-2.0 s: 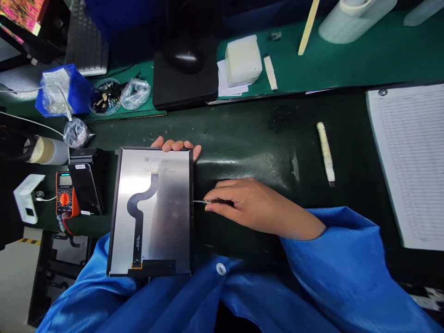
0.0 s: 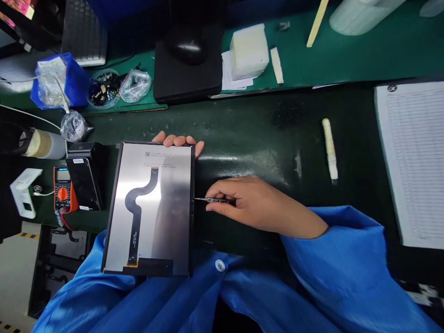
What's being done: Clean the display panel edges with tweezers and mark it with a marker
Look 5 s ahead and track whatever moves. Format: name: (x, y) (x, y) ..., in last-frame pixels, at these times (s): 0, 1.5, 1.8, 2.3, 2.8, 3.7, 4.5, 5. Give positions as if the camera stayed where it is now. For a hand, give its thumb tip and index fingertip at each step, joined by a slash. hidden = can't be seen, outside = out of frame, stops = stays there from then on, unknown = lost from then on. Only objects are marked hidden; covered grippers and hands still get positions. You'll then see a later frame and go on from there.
right hand: (207, 207)/(204, 203) (206, 198)/(204, 202) (207, 202)/(206, 201) (207, 198)/(204, 201) (207, 197)/(203, 201) (207, 202)/(205, 199) stops

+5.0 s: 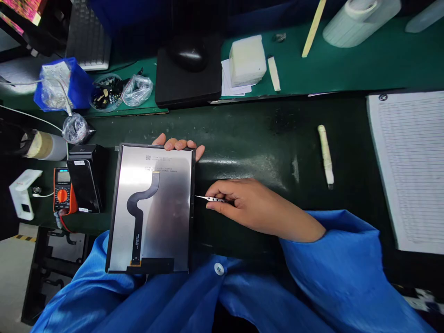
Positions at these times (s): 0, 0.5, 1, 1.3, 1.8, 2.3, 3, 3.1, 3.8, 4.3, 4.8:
right hand: (206, 203)/(204, 202) (207, 199)/(204, 201) (207, 198)/(204, 203) (207, 198)/(205, 202) (208, 198)/(203, 200) (208, 201)/(203, 197) (210, 195)/(204, 200) (209, 198)/(204, 197) (208, 199)/(205, 201) (208, 195)/(203, 199) (208, 194)/(202, 197)

